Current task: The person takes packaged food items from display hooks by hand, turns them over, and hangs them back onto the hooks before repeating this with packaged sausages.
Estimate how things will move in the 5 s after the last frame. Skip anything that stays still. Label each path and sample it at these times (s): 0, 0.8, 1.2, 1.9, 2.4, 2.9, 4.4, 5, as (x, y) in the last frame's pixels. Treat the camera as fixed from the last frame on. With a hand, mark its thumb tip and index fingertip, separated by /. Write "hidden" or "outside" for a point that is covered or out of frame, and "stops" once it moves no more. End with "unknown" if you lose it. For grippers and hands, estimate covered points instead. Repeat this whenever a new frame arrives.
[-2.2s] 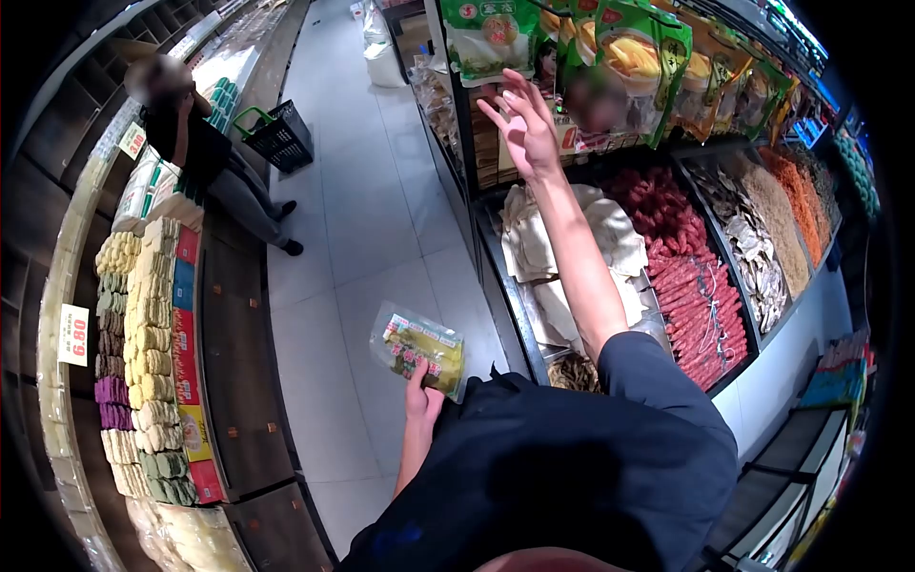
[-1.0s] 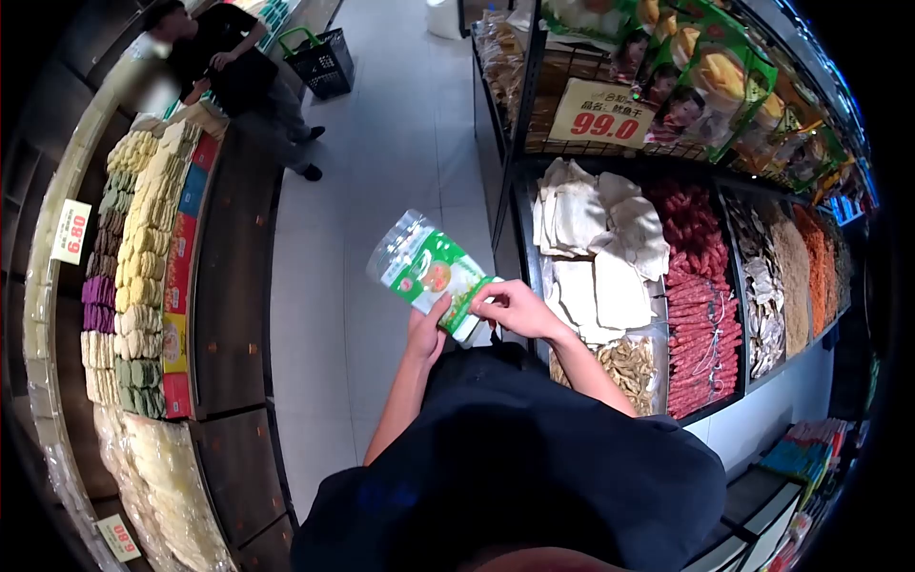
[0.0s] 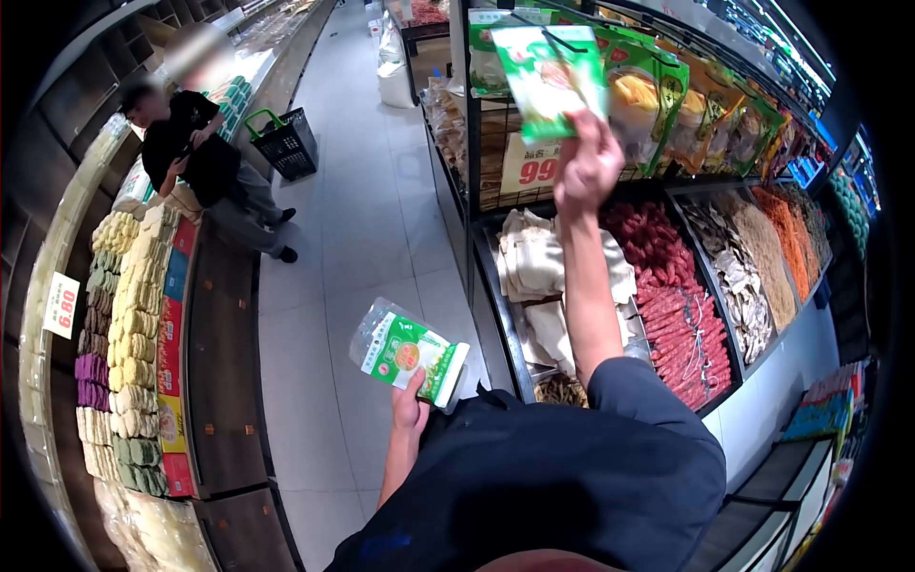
clear packet of pickled greens: (370, 326) (368, 321) (360, 325) (365, 334) (368, 330) (370, 338) (362, 351) (366, 346)
green and white food packet: (552, 82) (417, 339) (407, 352) (413, 361) (415, 358) hidden hidden hidden
green and white food packet: (488, 60) (488, 60) (488, 60) (507, 57) (500, 207) (417, 357) (411, 376) (412, 372)
green and white food packet: hidden hidden hidden hidden (506, 48) (506, 48) (506, 48) (568, 187)
left hand: (420, 372)/(414, 354) (397, 367)/(418, 341) (412, 369)/(406, 353) (415, 378)/(409, 360) (419, 374)/(414, 357) (418, 379)/(419, 362) (410, 395)/(408, 377) (414, 392)/(410, 375)
right hand: (585, 120)/(575, 112) (447, 350)/(447, 356) (466, 289)/(455, 287) (531, 91)/(525, 77) (569, 251)/(550, 254) (450, 363)/(446, 367) (518, 95)/(512, 77) (609, 249)/(589, 251)

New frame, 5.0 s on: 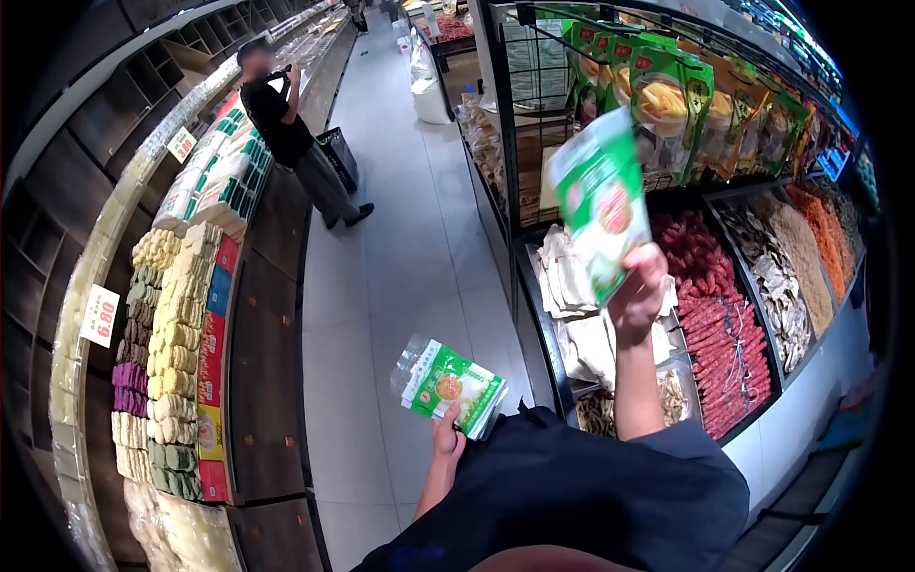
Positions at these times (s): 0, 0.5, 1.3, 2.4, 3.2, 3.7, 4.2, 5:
green and white food packet: (453, 389) (461, 391) (453, 393) (452, 393) (474, 377) (607, 190) (632, 130) (546, 76)
green and white food packet: (602, 203) (504, 339) (620, 130) (536, 66) (536, 66) (536, 66) (536, 66) hidden
right hand: (645, 263)/(626, 266) (530, 353)/(525, 352) (648, 188)/(630, 175) (499, 301)/(486, 285) (505, 398)/(494, 359) (621, 234)/(638, 193) (641, 170)/(666, 132) (550, 101)/(557, 80)

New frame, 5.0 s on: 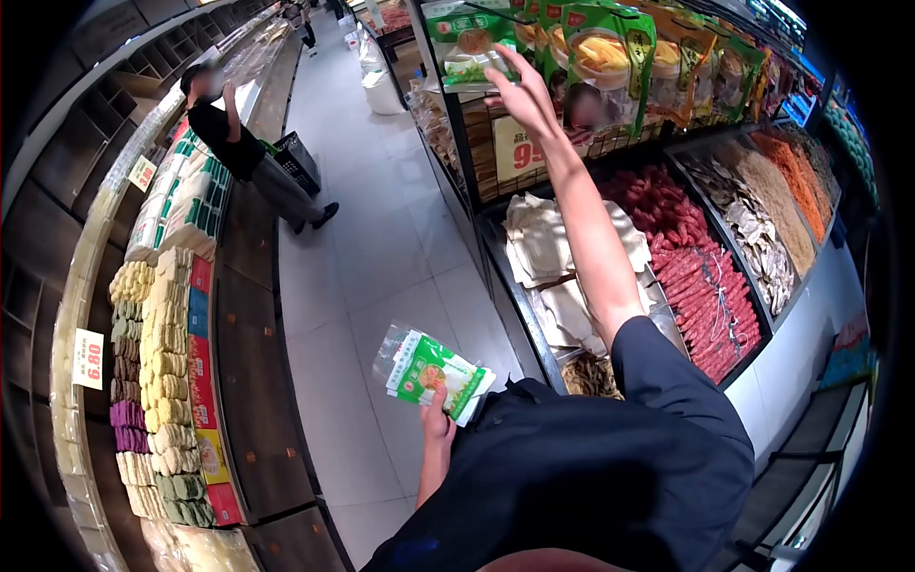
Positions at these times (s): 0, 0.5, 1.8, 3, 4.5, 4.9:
clear packet of pickled greens: (389, 352) (400, 341) (394, 343) (403, 329) (432, 370) (431, 367)
green and white food packet: hidden hidden hidden hidden (517, 75) (491, 58)
green and white food packet: (440, 378) (440, 368) (552, 85) (457, 44) (457, 44) hidden
left hand: (438, 389)/(437, 373) (450, 380)/(443, 364) (437, 382)/(437, 369) (449, 373)/(440, 358) (436, 383)/(431, 370) (436, 383)/(431, 368)
right hand: (487, 72)/(493, 50) (468, 396)/(452, 343) (586, 136)/(595, 99) (468, 401)/(445, 352) (545, 127)/(560, 78) (513, 100)/(524, 56)

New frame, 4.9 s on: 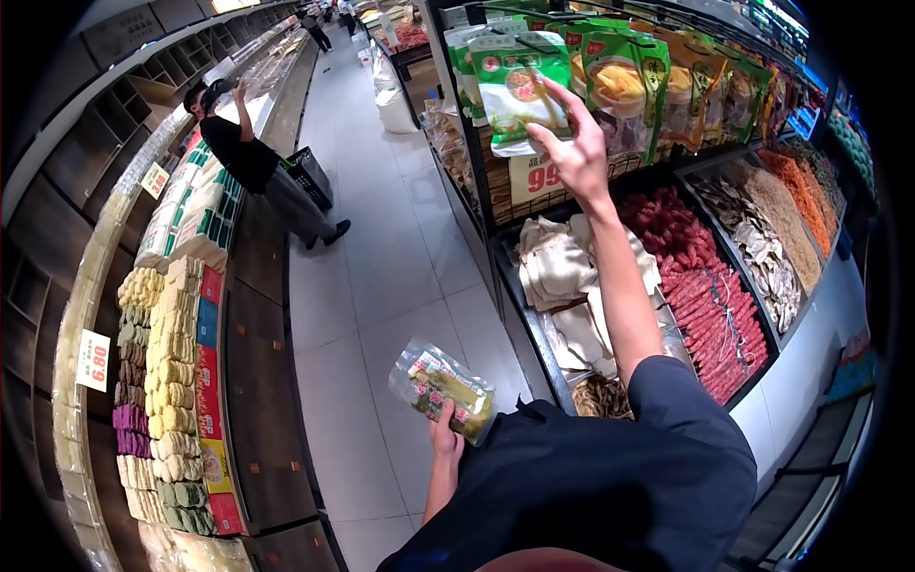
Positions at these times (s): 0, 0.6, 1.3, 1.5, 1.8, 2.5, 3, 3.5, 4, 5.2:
clear packet of pickled greens: (445, 389) (444, 381) (574, 187) (571, 138) (564, 125) (521, 96) (513, 97) stops
green and white food packet: (522, 93) (479, 75) (479, 75) (479, 75) (479, 75) (479, 75) hidden hidden hidden hidden
bright green bamboo shoot packet: (626, 94) (626, 94) (626, 94) (626, 94) (626, 94) (626, 94) (626, 94) (641, 102) (465, 345) (438, 373)
bright green bamboo shoot packet: hidden hidden hidden hidden hidden hidden hidden (592, 86) (592, 86) (670, 117)
left hand: (449, 404)/(444, 390) (458, 402)/(457, 387) (476, 398)/(473, 375) (470, 396)/(472, 376) (463, 395)/(465, 378) (466, 392)/(471, 376) (464, 396)/(469, 383) (464, 391)/(470, 380) (476, 382)/(475, 362) (454, 401)/(449, 381)
right hand: (534, 128)/(545, 85) (480, 401)/(463, 352) (567, 263)/(591, 185) (569, 215)/(598, 138) (565, 196)/(592, 124) (520, 158)/(542, 93) (583, 164)/(602, 129) (616, 145)/(679, 97) (498, 385)/(482, 325) (709, 198)/(719, 177)

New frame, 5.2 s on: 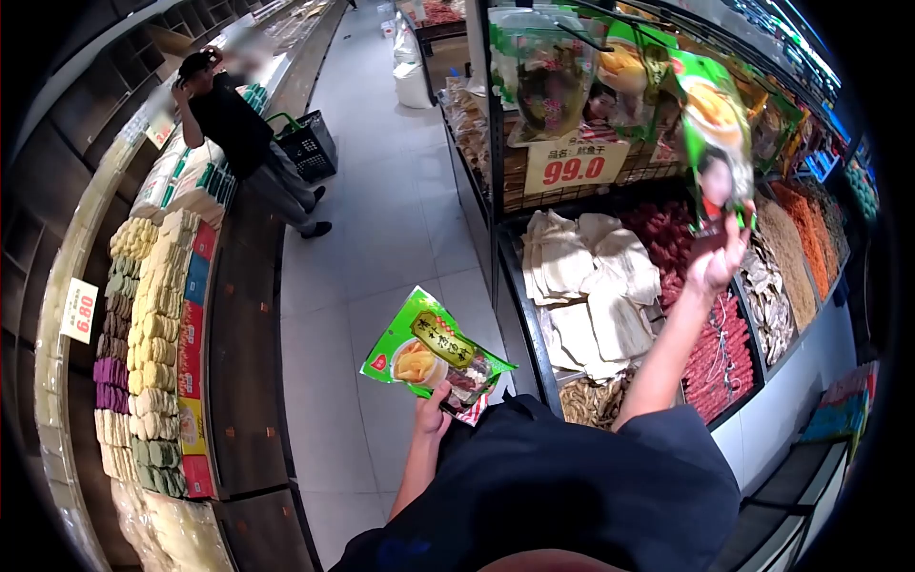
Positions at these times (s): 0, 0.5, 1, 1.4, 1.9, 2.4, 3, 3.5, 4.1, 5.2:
bright green bamboo shoot packet: (433, 357) (458, 352) (413, 362) (419, 372) (424, 367) (435, 359) (431, 362) stops
bright green bamboo shoot packet: (713, 139) (512, 283) (446, 332) (459, 342) (465, 339) (478, 331) (475, 339) (474, 339) (473, 339) (698, 132)
bright green bamboo shoot packet: (626, 79) (626, 79) (626, 79) (626, 79) (695, 132) (725, 181) (725, 148) (715, 147) (626, 82) (626, 82)
left hand: (444, 386)/(441, 366) (468, 385)/(483, 352) (419, 384)/(431, 361) (418, 393)/(433, 369) (423, 391)/(438, 368) stops
right hand: (729, 222)/(741, 204) (563, 314)/(568, 298) (554, 291)/(549, 287) (616, 155)/(621, 139) (707, 195)/(717, 179) (739, 262)/(742, 245) (739, 221)/(743, 203) (728, 213)/(730, 194) (573, 229)/(566, 209) (699, 192)/(709, 164)

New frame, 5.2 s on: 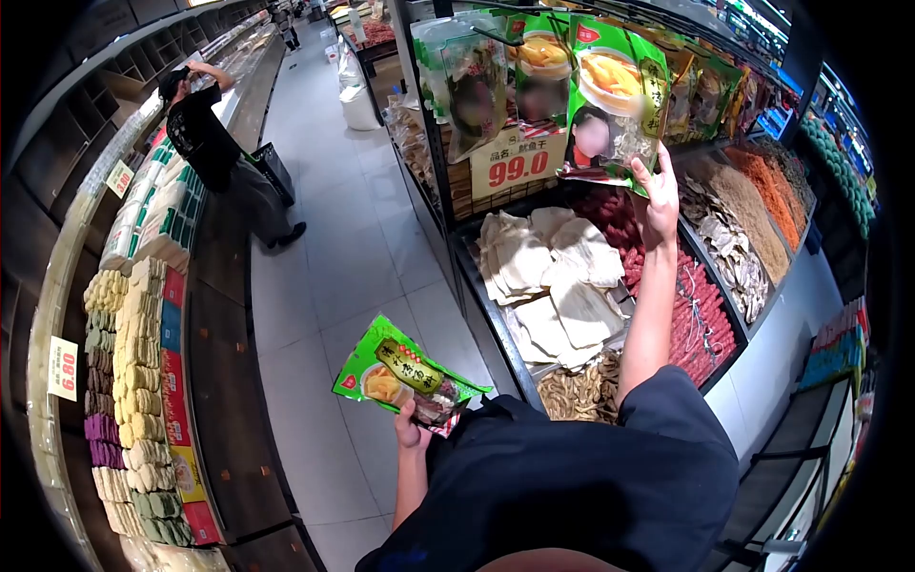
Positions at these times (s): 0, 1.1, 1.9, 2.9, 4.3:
bright green bamboo shoot packet: (405, 379) (424, 349) (611, 109) (575, 92) (575, 92)
bright green bamboo shoot packet: (615, 103) (558, 81) (558, 81) hidden hidden
left hand: (409, 404)/(415, 381) (428, 380)/(432, 362) (437, 389)/(437, 361) (453, 371)/(463, 373) (461, 392)/(467, 398)
right hand: (636, 165)/(644, 136) (467, 382)/(459, 320) (630, 160)/(661, 123) (516, 388)/(510, 379) (509, 511)/(507, 511)

